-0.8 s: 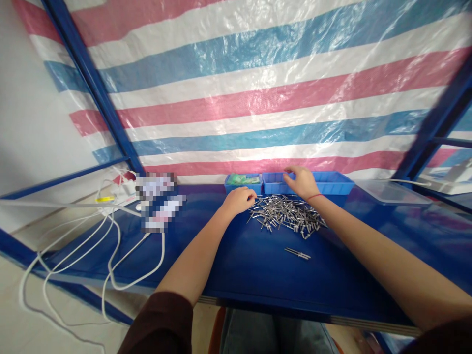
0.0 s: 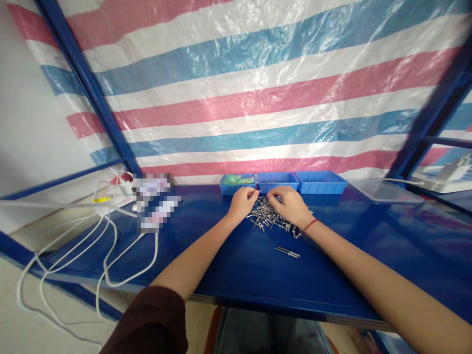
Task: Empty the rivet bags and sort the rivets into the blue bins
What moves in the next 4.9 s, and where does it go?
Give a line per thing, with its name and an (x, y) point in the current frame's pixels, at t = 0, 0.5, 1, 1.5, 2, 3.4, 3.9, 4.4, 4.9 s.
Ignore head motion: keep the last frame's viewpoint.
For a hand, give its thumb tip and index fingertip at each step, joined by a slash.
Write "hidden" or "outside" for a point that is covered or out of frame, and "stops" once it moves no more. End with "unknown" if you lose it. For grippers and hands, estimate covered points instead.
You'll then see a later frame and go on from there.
silver blind rivet: (259, 193) (268, 191) (268, 192) (266, 192) (265, 191) hidden hidden hidden hidden
left hand: (258, 192)/(257, 197) (266, 192)/(266, 196) (267, 193)/(268, 196) (267, 194)/(268, 198) (268, 194)/(269, 195) (240, 197)/(244, 198) (242, 211)/(244, 206) (250, 204)/(251, 209) (256, 197)/(258, 193)
right hand: (269, 194)/(267, 198) (269, 186)/(272, 191) (267, 188)/(269, 192) (266, 190)/(267, 191) (266, 192)/(264, 192) (279, 182)/(278, 182) (278, 189)/(275, 189) (272, 196)/(269, 198) (269, 199)/(265, 198)

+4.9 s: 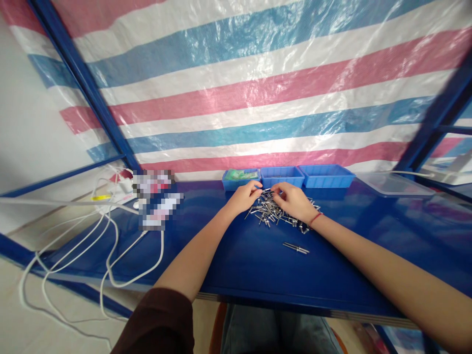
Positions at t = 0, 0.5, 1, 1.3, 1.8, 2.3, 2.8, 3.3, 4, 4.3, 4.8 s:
silver blind rivet: hidden (218, 207) (218, 207) (218, 207) (218, 207) (218, 207) (218, 207) (217, 208) (254, 205) hidden hidden
left hand: (261, 191)/(262, 188) (266, 188)/(266, 187) (271, 189)/(273, 192) (272, 189)/(272, 191) (272, 191)/(271, 191) (270, 189)/(268, 188) (264, 186)/(263, 187) (220, 207)/(217, 205) (259, 198)/(259, 200) (265, 210)/(270, 211) (258, 215)/(261, 219)
right hand: (274, 194)/(271, 193) (272, 186)/(272, 193) (271, 186)/(270, 189) (271, 185)/(270, 189) (270, 186)/(270, 188) (275, 188)/(270, 188) (274, 187)/(271, 192) (278, 169)/(280, 168) (287, 189)/(286, 195) (290, 190)/(290, 196) (285, 195)/(287, 202)

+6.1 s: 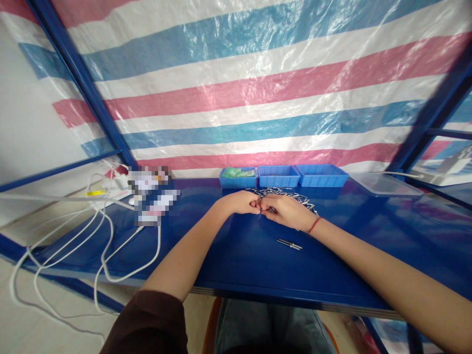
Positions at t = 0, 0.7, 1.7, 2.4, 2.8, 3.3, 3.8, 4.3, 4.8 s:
silver blind rivet: (261, 207) (263, 207) (272, 183) (273, 179) (273, 178) (276, 180) hidden hidden hidden
left hand: (257, 212)/(258, 212) (261, 211)/(260, 210) (272, 185)/(271, 185) (274, 180)/(272, 179) (269, 178)/(271, 176) (270, 183)/(271, 186) (252, 191)/(258, 191) (256, 193)/(259, 195) (253, 195)/(254, 199)
right hand: (264, 212)/(264, 213) (265, 212)/(268, 212) (268, 186)/(271, 192) (273, 181)/(273, 191) (273, 182)/(274, 179) (280, 174)/(284, 180) (281, 171)/(280, 166) (282, 185)/(277, 182) (276, 191)/(271, 189)

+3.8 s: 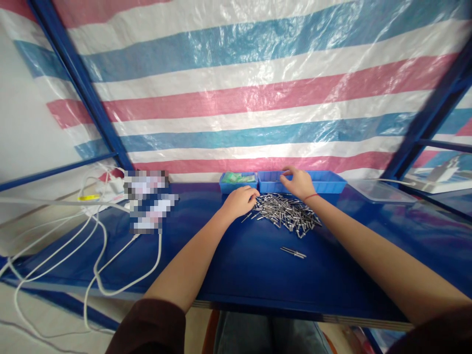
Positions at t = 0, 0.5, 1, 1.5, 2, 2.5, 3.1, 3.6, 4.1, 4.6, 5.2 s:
silver blind rivet: hidden hidden hidden (257, 200) (261, 190) (276, 187) (272, 189) (276, 190) hidden hidden hidden
left hand: (254, 196)/(259, 196) (257, 198)/(260, 200) (254, 200)/(255, 204) (255, 200)/(253, 202) (260, 190)/(260, 193) (275, 192)/(278, 192) (277, 193)/(279, 195) (272, 192)/(272, 191) (253, 195)/(258, 194) (256, 197)/(255, 201) (271, 193)/(274, 191)
right hand: (283, 176)/(281, 171) (283, 190)/(279, 187) (278, 197)/(272, 194) (275, 201)/(268, 198) (273, 196)/(271, 195) (276, 186)/(275, 188) (276, 190)/(270, 191) (280, 191)/(278, 193) (283, 173)/(284, 174) (283, 191)/(280, 192) (272, 196)/(270, 200)

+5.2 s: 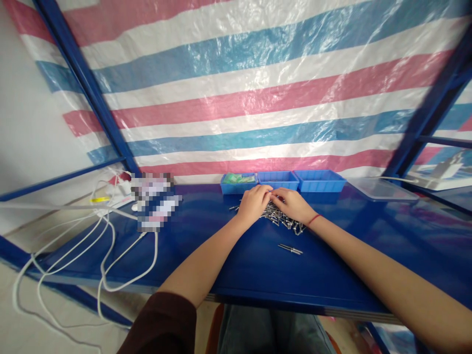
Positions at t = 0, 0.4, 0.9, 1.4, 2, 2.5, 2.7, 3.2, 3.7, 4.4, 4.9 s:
silver blind rivet: (271, 193) (273, 189) (271, 186) (267, 191) (292, 172) hidden hidden hidden hidden hidden hidden
left hand: (270, 193)/(272, 191) (271, 191)/(271, 191) (269, 188)/(271, 187) (265, 189)/(269, 194) (267, 194)/(267, 193) (257, 199)/(266, 197) (264, 200)/(269, 199) (264, 200)/(269, 201) (264, 201)/(269, 202) (269, 188)/(270, 188) (269, 186)/(269, 186)
right hand: (271, 196)/(269, 200) (270, 192)/(266, 195) (271, 190)/(268, 193) (271, 191)/(271, 197) (291, 174)/(288, 174) (283, 181)/(282, 179) (285, 187)/(282, 188) (278, 197)/(272, 198) (276, 194)/(278, 198) (272, 189)/(271, 192) (267, 187)/(269, 191)

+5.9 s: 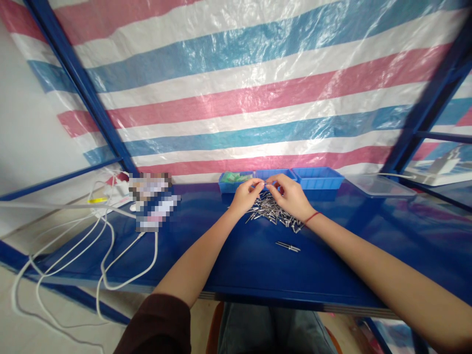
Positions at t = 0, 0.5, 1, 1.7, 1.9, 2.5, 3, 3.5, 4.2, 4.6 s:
silver blind rivet: hidden hidden hidden (272, 191) (273, 188) (277, 180) (276, 180) (275, 184) (288, 167) hidden
left hand: (264, 183)/(265, 185) (253, 188)/(257, 184) (264, 194)/(265, 191) (269, 192)/(270, 193) (271, 192)/(273, 192) (275, 179)/(276, 179) (274, 178)/(276, 177) (273, 183)/(275, 188) (263, 194)/(263, 198) (267, 200)/(266, 200)
right hand: (268, 185)/(266, 185) (275, 172)/(276, 170) (280, 186)/(277, 186) (276, 192)/(274, 192) (276, 191)/(273, 192) (278, 182)/(276, 185) (276, 181)/(275, 184) (275, 182)/(281, 189) (285, 167)/(286, 171) (289, 178)/(288, 182)

